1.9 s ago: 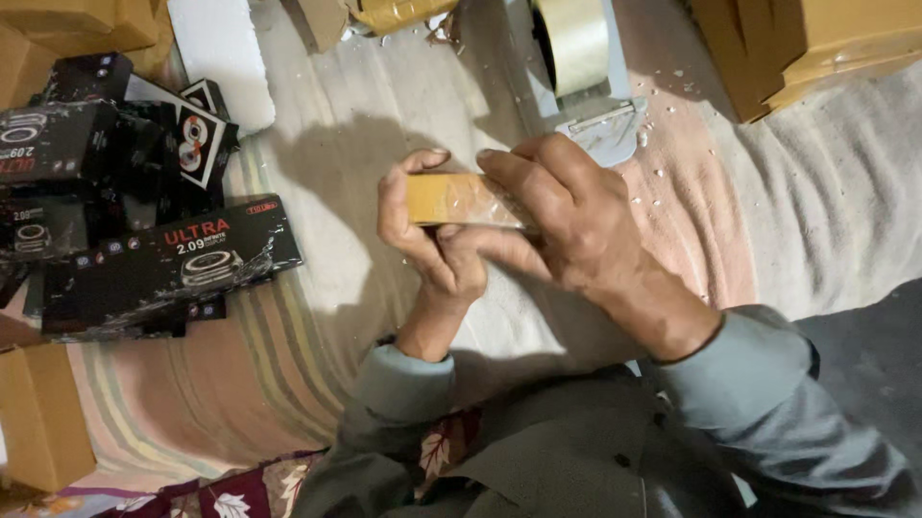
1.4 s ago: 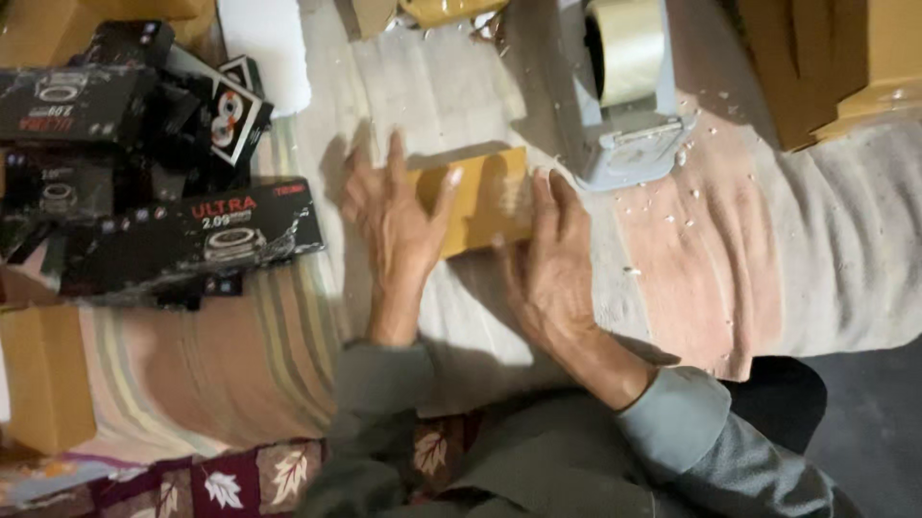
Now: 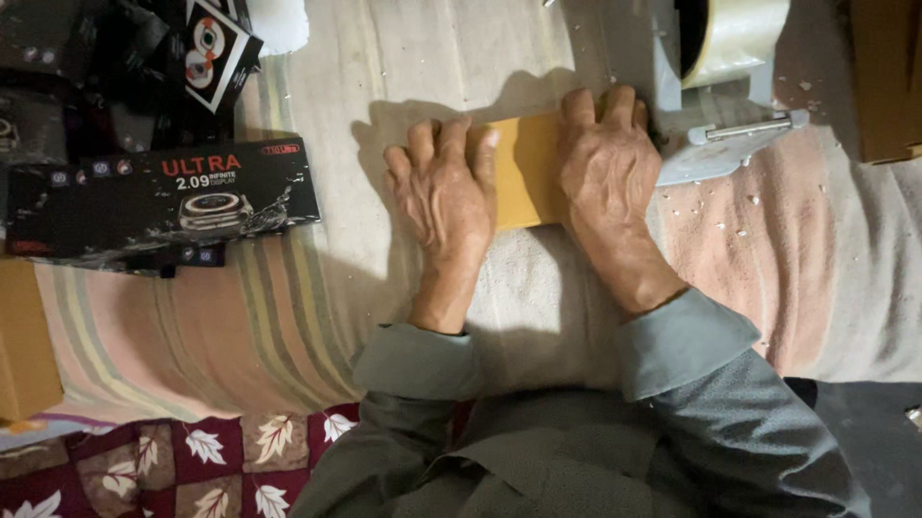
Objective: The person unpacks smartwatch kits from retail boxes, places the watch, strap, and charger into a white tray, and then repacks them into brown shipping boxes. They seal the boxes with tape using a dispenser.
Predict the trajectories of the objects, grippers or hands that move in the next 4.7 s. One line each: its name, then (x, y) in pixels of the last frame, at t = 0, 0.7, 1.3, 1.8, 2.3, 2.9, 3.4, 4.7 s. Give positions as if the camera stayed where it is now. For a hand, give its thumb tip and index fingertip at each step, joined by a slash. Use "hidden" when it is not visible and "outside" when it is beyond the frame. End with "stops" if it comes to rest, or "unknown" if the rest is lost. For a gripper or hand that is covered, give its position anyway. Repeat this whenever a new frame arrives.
small brown cardboard shipping box: (524, 173) (517, 169) (528, 252) (508, 146) (523, 134) (507, 145) (467, 161) (489, 217)
left hand: (487, 136)/(461, 120) (501, 156)/(427, 110) (459, 286)/(427, 262) (470, 141)/(428, 92) (508, 119)/(500, 82) (488, 211)/(466, 134) (463, 196)/(385, 125) (462, 299)/(425, 219)
right hand: (559, 109)/(573, 104) (522, 140)/(586, 105) (587, 281)/(622, 248) (508, 133)/(574, 57) (517, 115)/(526, 97) (511, 209)/(521, 87) (521, 176)/(571, 130) (588, 220)/(607, 151)

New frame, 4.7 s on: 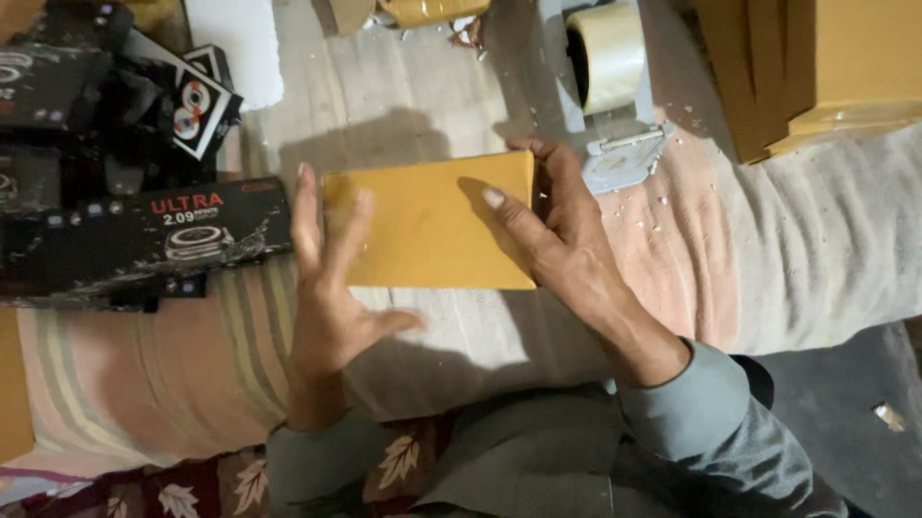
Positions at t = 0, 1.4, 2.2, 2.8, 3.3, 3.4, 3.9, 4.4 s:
small brown cardboard shipping box: (429, 223) outside hidden hidden hidden hidden hidden hidden
black ULTRA watch box lid: (187, 227) (187, 227) (187, 227) (177, 230) (280, 208) (364, 187) (484, 145) (432, 151)
black ULTRA smartwatch box: (46, 259) (46, 259) (46, 259) (46, 259) (224, 209) (297, 174) (333, 176) (333, 176)
white plastic watch tray: hidden hidden hidden hidden hidden hidden (483, 154) (444, 155)
left hand: (411, 292)/(365, 218) (371, 139)/(387, 153) (446, 118)/(459, 134) (270, 216)/(207, 230) (332, 218)/(240, 218) (400, 211)/(331, 175) (430, 193)/(407, 175) (441, 157)/(429, 150)
right hand: (493, 208)/(511, 159) outside (522, 240)/(512, 222) (480, 212)/(472, 205) (472, 212)/(471, 183) (470, 233)/(468, 167) (519, 182)/(518, 165) (455, 216)/(490, 140)

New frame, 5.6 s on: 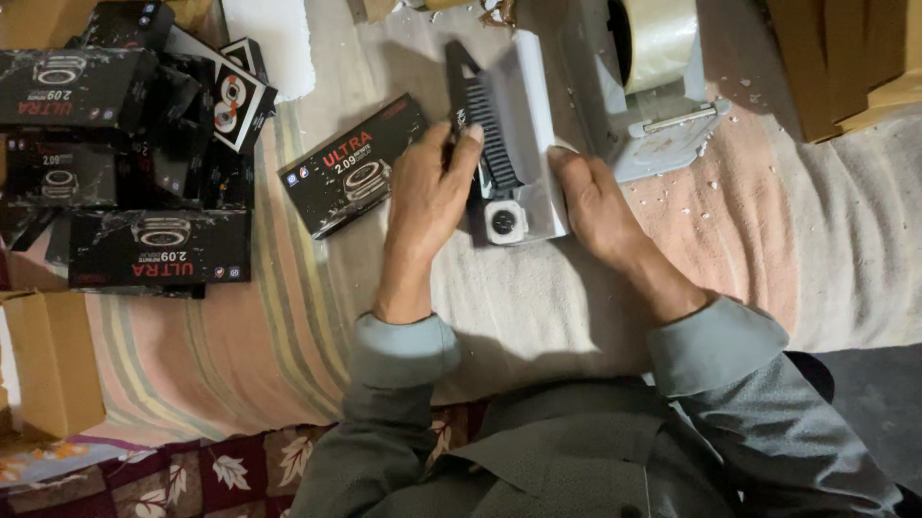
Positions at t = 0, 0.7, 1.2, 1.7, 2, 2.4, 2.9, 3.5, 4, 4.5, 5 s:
black ULTRA watch box lid: (467, 122) (451, 101) (397, 113) (430, 105) (353, 113) (417, 124) (375, 153) stops
black ULTRA smartwatch box: (357, 164) (357, 164) (357, 164) (357, 164) (313, 185) (322, 172) stops
white plastic watch tray: (530, 137) (559, 74) (659, 120) (693, 126) (721, 140) (679, 144) (526, 147) (425, 85) (434, 116) (480, 140) (474, 140)
smartwatch body: (504, 222) (512, 213) (512, 213) (512, 213) (512, 213) (512, 213) (514, 214) (517, 215) (572, 180) (590, 150) (570, 162)
long black ribbed strap: (493, 132) (512, 141) stops
left hand: (478, 134)/(465, 149) (487, 163)/(443, 92) (371, 150)/(404, 112) (464, 167)/(413, 103) (394, 152)/(349, 100) (453, 180)/(411, 124) (457, 146)/(486, 120) (393, 102)/(413, 75) (365, 99)/(434, 59) (439, 107)/(504, 102) (432, 102)/(500, 101)
right hand: (549, 140)/(530, 184) (596, 143)/(614, 151) (686, 166)/(675, 166) (719, 179)/(696, 144) (744, 190)/(721, 159) (702, 192)/(681, 158) (564, 167)/(553, 154) (517, 239)/(511, 212) (580, 171)/(565, 155) (614, 145)/(577, 164) (577, 158)/(562, 130)

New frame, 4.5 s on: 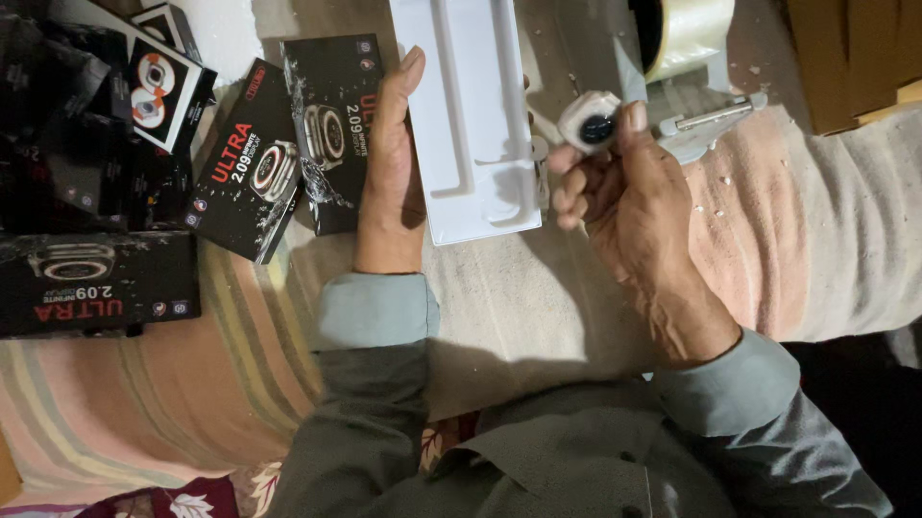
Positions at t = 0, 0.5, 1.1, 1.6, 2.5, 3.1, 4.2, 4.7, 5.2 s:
white plastic watch tray: (465, 112) (456, 112) (466, 113) (518, 156) (534, 208) (474, 7) (549, 139) (547, 112) (537, 107)
smartwatch body: (591, 122) (564, 136) (569, 142) (580, 101) (617, 161) (595, 103) (552, 43) (530, 25) (512, 26)
left hand: (412, 65)/(494, 59) (400, 58)/(488, 57) (406, 60)/(455, 57) (491, 84)/(538, 95) (542, 178)/(569, 187) (429, 127)/(449, 19) (535, 115)/(541, 98) (524, 111)/(518, 85) (521, 112)/(515, 78)
right hand: (630, 119)/(581, 141) (585, 134)/(560, 97) (614, 119)/(551, 148) (583, 96)/(573, 49) (599, 122)/(574, 68) (607, 62)/(609, 66) (550, 9)/outside (540, 86)/(571, 15) (544, 88)/(544, 24)

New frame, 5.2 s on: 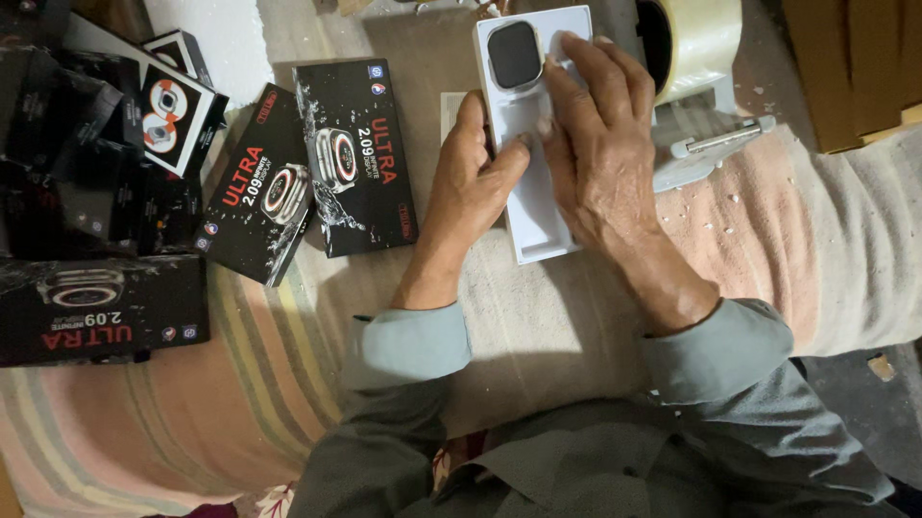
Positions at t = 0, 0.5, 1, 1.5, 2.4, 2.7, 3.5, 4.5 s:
white plastic watch tray: (540, 137) (551, 147) (348, 99) (411, 118) (513, 128) (406, 131) (361, 121) (524, 150)
smartwatch body: (514, 55) (528, 64) (261, 38) (348, 49) (468, 52) (338, 70) (271, 76) (493, 69)
white charger cable: (548, 195) (548, 195) (548, 195) (573, 207) (510, 155) (412, 166) (373, 150) (513, 200)
long black ribbed strap: (494, 129) (494, 129) (494, 129) (494, 129) (494, 129) (494, 129) (507, 156) (543, 166)
left hand: (524, 141)/(517, 107) (526, 141)/(527, 114) (314, 108)/(291, 60) (378, 116)/(371, 77) (461, 105)/(483, 106) (330, 100)/(341, 67) (273, 104)/(281, 70) (467, 110)/(491, 118)
right hand: (548, 119)/(550, 60) (529, 134)/(529, 69) (583, 185)/(594, 189) (588, 227)/(573, 251) (509, 174)/(542, 174) (560, 158)/(566, 157) (541, 156)/(522, 162) (562, 143)/(581, 145)

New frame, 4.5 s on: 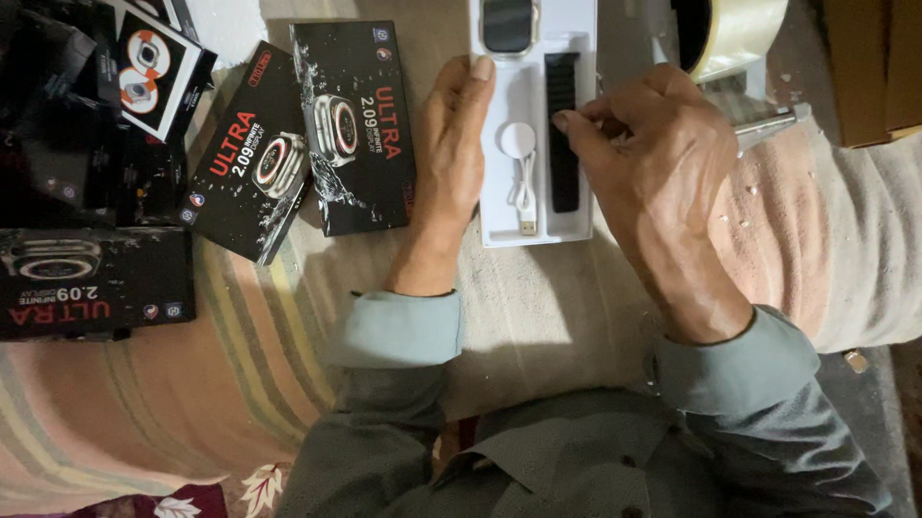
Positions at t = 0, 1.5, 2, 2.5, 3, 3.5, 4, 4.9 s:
white plastic watch tray: (536, 118) (521, 105) (517, 106) (518, 107) (380, 77) (367, 78) (393, 89) (394, 80)
smartwatch body: (507, 23) (482, 9) (479, 8) (484, 11) (273, 6) (262, 8) (310, 13) (313, 4)
white charger cable: (521, 173) (512, 162) (510, 160) (513, 163) (390, 108) (385, 112) (407, 125) (411, 119)
long black ribbed strap: (563, 132) (549, 117) (545, 119) (548, 115) (412, 57) (390, 57) (424, 76) (428, 71)
short black strap with buckle: hidden (573, 123) (570, 120) (552, 134) (429, 77) (410, 76) (439, 93) (443, 88)
white paper leaflet: (474, 115) (474, 115) (474, 115) (474, 115) (474, 115) (472, 123) (535, 180) (542, 212)
left hand: (477, 69)/(500, 81) (456, 60)/(483, 63) (456, 54)/(483, 72) (460, 56)/(484, 77) (274, 32)/(302, 14) (265, 54)/(281, 21) (303, 47)/(324, 22) (304, 43)/(330, 21)
right hand: (577, 112)/(598, 115) (595, 127)/(600, 122) (590, 126)/(598, 124) (578, 115)/(593, 123) (592, 157)/(584, 143) (473, 148)/(504, 137) (571, 237)/(569, 190) (556, 211)/(574, 197)

